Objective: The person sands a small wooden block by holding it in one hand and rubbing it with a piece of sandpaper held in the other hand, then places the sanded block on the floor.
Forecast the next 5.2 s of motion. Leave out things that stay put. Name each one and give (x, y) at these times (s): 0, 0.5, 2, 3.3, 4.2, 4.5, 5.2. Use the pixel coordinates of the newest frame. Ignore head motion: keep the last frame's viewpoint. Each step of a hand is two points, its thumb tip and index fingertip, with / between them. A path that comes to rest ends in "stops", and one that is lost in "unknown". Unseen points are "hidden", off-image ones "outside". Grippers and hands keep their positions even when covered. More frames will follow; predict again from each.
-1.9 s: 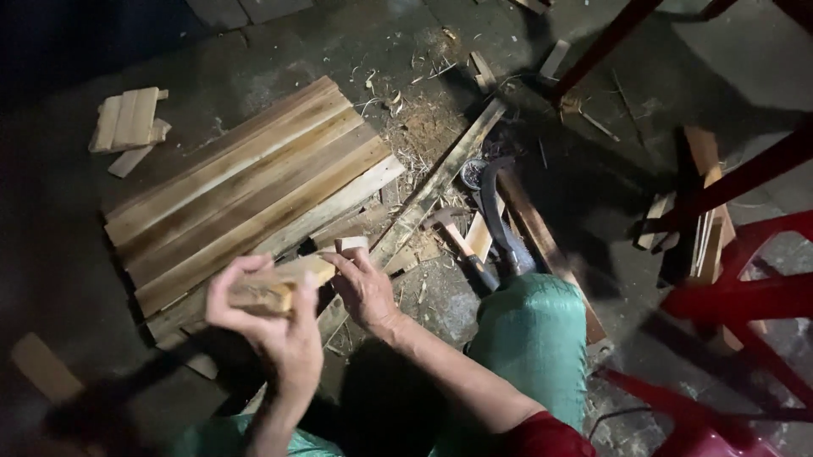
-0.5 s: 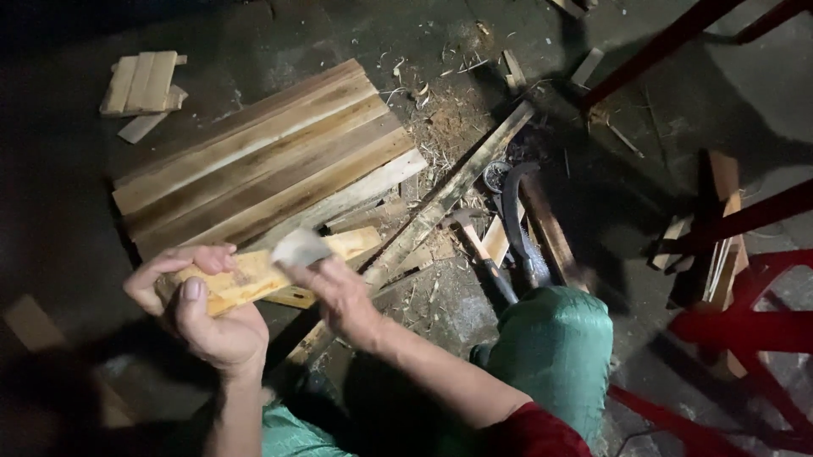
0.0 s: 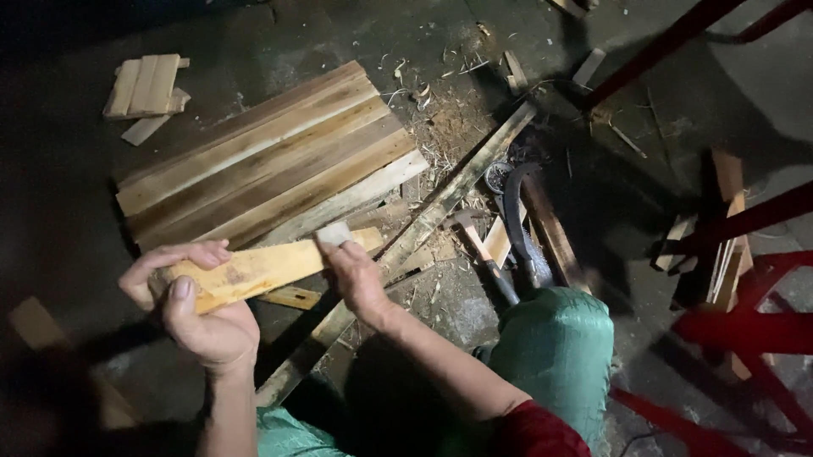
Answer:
pale wooden slat with one reddish face: (267, 267) (258, 263) (249, 262) (270, 244) (267, 243) (269, 242) (274, 246)
folded piece of sandpaper: (334, 235) (356, 231) (291, 240) (329, 213) (353, 218) (350, 218) (385, 235)
left hand: (186, 286)/(177, 264) (168, 276)/(158, 259) (165, 274)/(156, 255) (171, 260)/(158, 244) (171, 261)/(155, 246) (178, 265)/(160, 247) (166, 258)/(156, 248)
right hand: (335, 257)/(327, 257) (364, 257)/(341, 231) (314, 274)/(284, 252) (334, 225)/(321, 209) (395, 239)/(357, 215) (354, 232)/(357, 221) (386, 236)/(374, 239)

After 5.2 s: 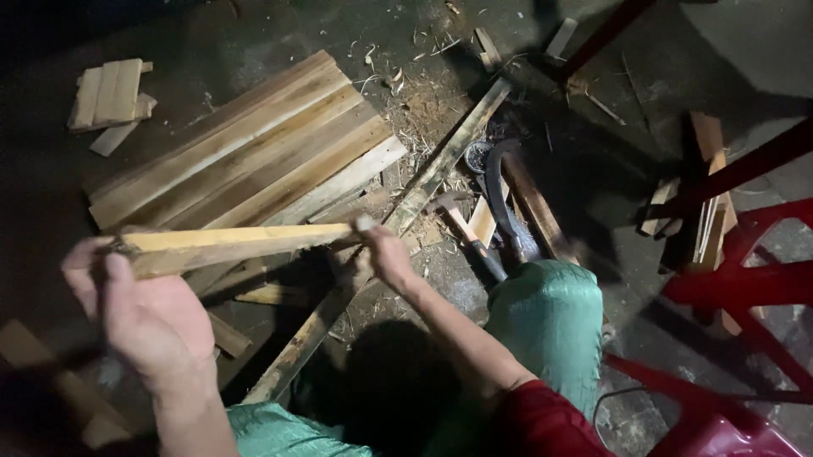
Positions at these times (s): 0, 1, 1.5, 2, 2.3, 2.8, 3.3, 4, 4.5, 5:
pale wooden slat with one reddish face: (238, 244) (238, 263) (235, 266) (232, 265) (229, 275) (220, 274) (220, 262) (246, 270) (241, 271) (234, 274)
folded piece of sandpaper: (365, 226) (308, 215) (328, 218) (339, 222) (302, 237) (371, 224) (362, 236) (324, 285) (337, 290) (349, 284)
left hand: (118, 263)/(108, 254) (107, 258)/(151, 292) (99, 266)/(142, 301) (97, 268)/(139, 306) (94, 274)/(135, 313) (30, 285)/(108, 309) (17, 307)/(102, 276) (98, 306)/(155, 282) (89, 295)/(148, 283) (78, 300)/(135, 284)
right hand: (365, 227)/(354, 231) (312, 240)/(289, 229) (325, 238)/(305, 227) (349, 245)/(329, 231) (320, 257)/(297, 248) (371, 242)/(362, 235) (371, 257)/(356, 228) (322, 264)/(319, 273) (328, 268)/(327, 276) (351, 272)/(353, 284)

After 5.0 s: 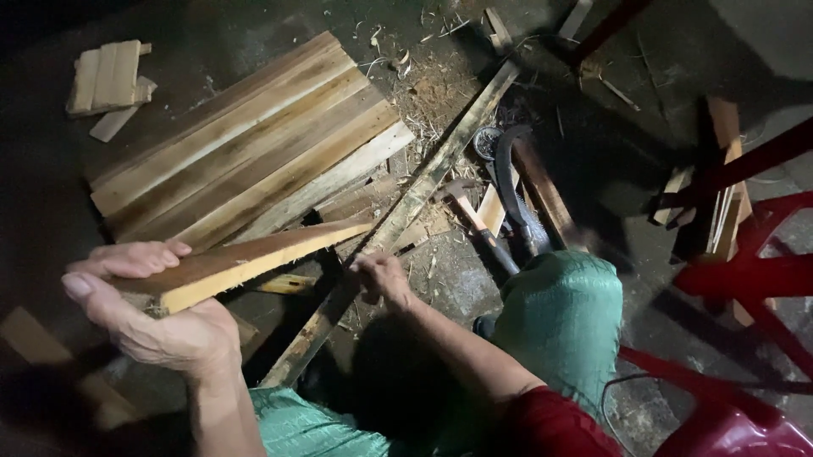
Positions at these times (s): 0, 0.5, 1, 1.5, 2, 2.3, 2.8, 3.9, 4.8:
pale wooden slat with one reddish face: (241, 263) (246, 260) (237, 262) (226, 271) (224, 261) (235, 253) (261, 252) (238, 253) (214, 251)
folded piece of sandpaper: (356, 273) (332, 273) (360, 273) (322, 223) (350, 219) (374, 222) (367, 208) (372, 208) (338, 218)
left hand: (78, 290)/(138, 272) (90, 285)/(149, 271) (78, 287)/(134, 273) (95, 282)/(141, 284) (54, 299)/(121, 275) (91, 293)/(84, 278) (181, 263)/(172, 274) (139, 267)/(109, 248) (81, 264)/(58, 251)
right hand: (358, 261)/(360, 272) (331, 252)/(331, 254) (367, 255)/(363, 263) (326, 245)/(318, 237) (350, 234)/(347, 241) (376, 240)/(369, 244) (369, 230)/(360, 228) (376, 228)/(360, 218) (351, 226)/(343, 224)

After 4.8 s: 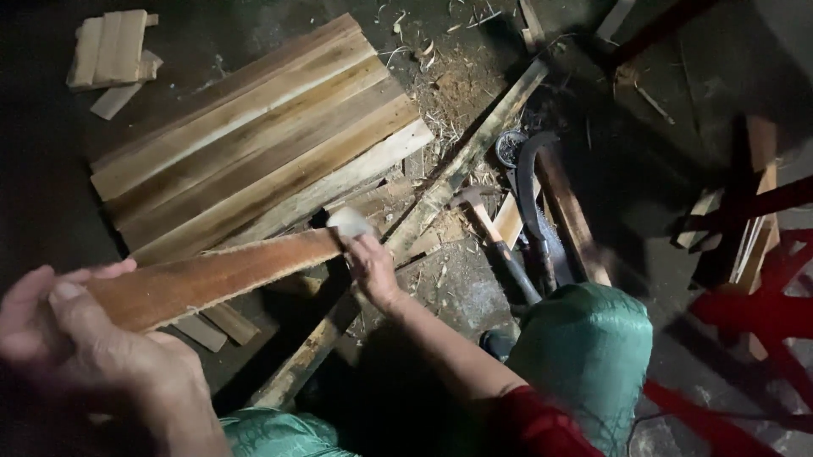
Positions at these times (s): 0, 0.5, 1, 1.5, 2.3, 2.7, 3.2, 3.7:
pale wooden slat with one reddish face: (216, 277) (216, 275) (225, 275) (224, 274) (225, 272) (231, 267) (252, 257) (264, 241)
folded piece of sandpaper: (348, 225) (362, 222) (378, 224) (372, 225) (377, 229) (389, 238) (312, 236) (336, 211)
left hand: (67, 295)/(41, 280) (67, 298)/(41, 283) (69, 299)/(49, 282) (76, 302)/(56, 288) (81, 296)/(56, 287) (83, 295)/(7, 294) (202, 298)/(134, 260) (213, 268)/(176, 235)
right hand: (361, 235)/(353, 230) (367, 238)/(358, 248) (370, 234)/(357, 224) (375, 244)/(354, 230) (375, 239)/(360, 240) (389, 244)/(380, 250) (325, 276)/(308, 255) (343, 248)/(328, 236)

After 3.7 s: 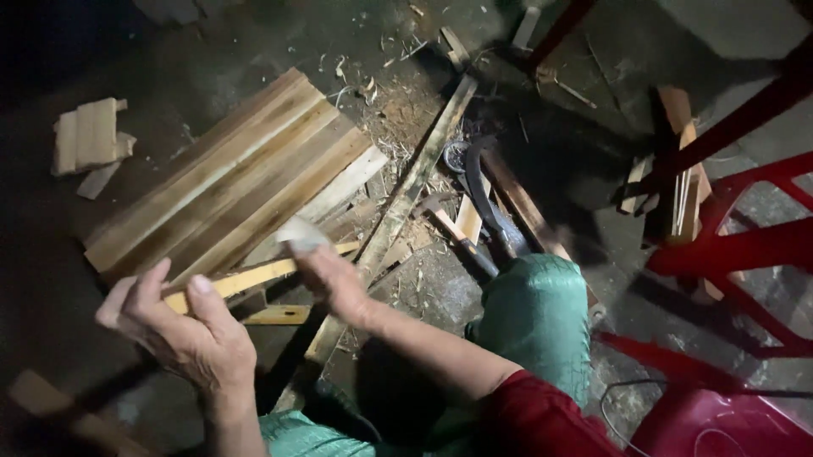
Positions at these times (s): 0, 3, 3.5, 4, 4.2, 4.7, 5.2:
pale wooden slat with one reddish face: (248, 275) (251, 329) stops
folded piece of sandpaper: (302, 236) (554, 285) (518, 278) (518, 218) (495, 200) (368, 312) (338, 331)
brown wooden slat with pale patch: (520, 203) (529, 211) (514, 211) (551, 119) (525, 98) (377, 235) (361, 295)
right hand: (315, 266)/(299, 258) (559, 283)/(559, 281) (525, 275)/(526, 278) (529, 221)/(531, 226) (514, 201)/(515, 210) (381, 308)/(385, 316) (366, 336)/(366, 335)

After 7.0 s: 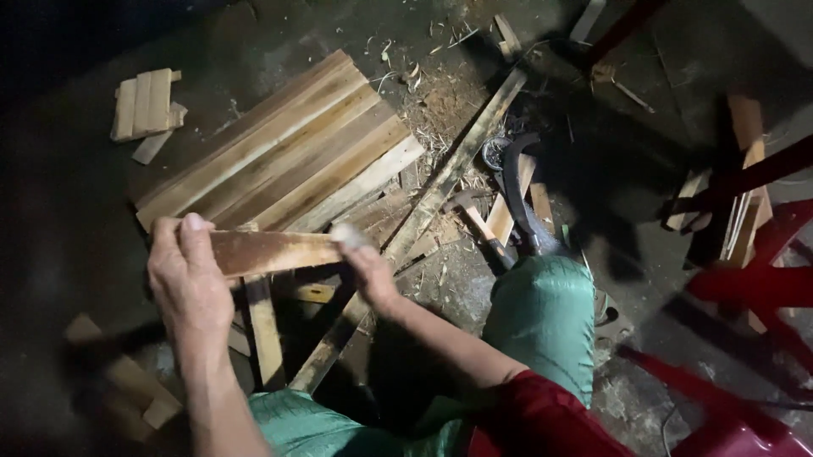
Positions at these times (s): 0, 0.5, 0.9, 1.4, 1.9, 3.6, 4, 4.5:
folded piece of sandpaper: (348, 237) (356, 237) (337, 267) (345, 276) (339, 288) (371, 235) (265, 248) (365, 239)
brown wooden slat with pale patch: (273, 250) (270, 249) (306, 244) (325, 250) (333, 256) (248, 256) (241, 282) (250, 284)
left hand: (185, 220)/(204, 232) (190, 217)/(215, 221) (237, 208)/(246, 214) (275, 210)/(279, 212) (284, 215)/(288, 214) (161, 262)/(160, 248) (170, 300)/(168, 277) (154, 303)/(161, 294)
right hand: (347, 265)/(330, 248) (356, 269)/(346, 251) (342, 290)/(322, 277) (338, 278)/(346, 283) (336, 263)/(332, 262) (364, 253)/(359, 253) (302, 269)/(275, 263) (365, 250)/(352, 238)

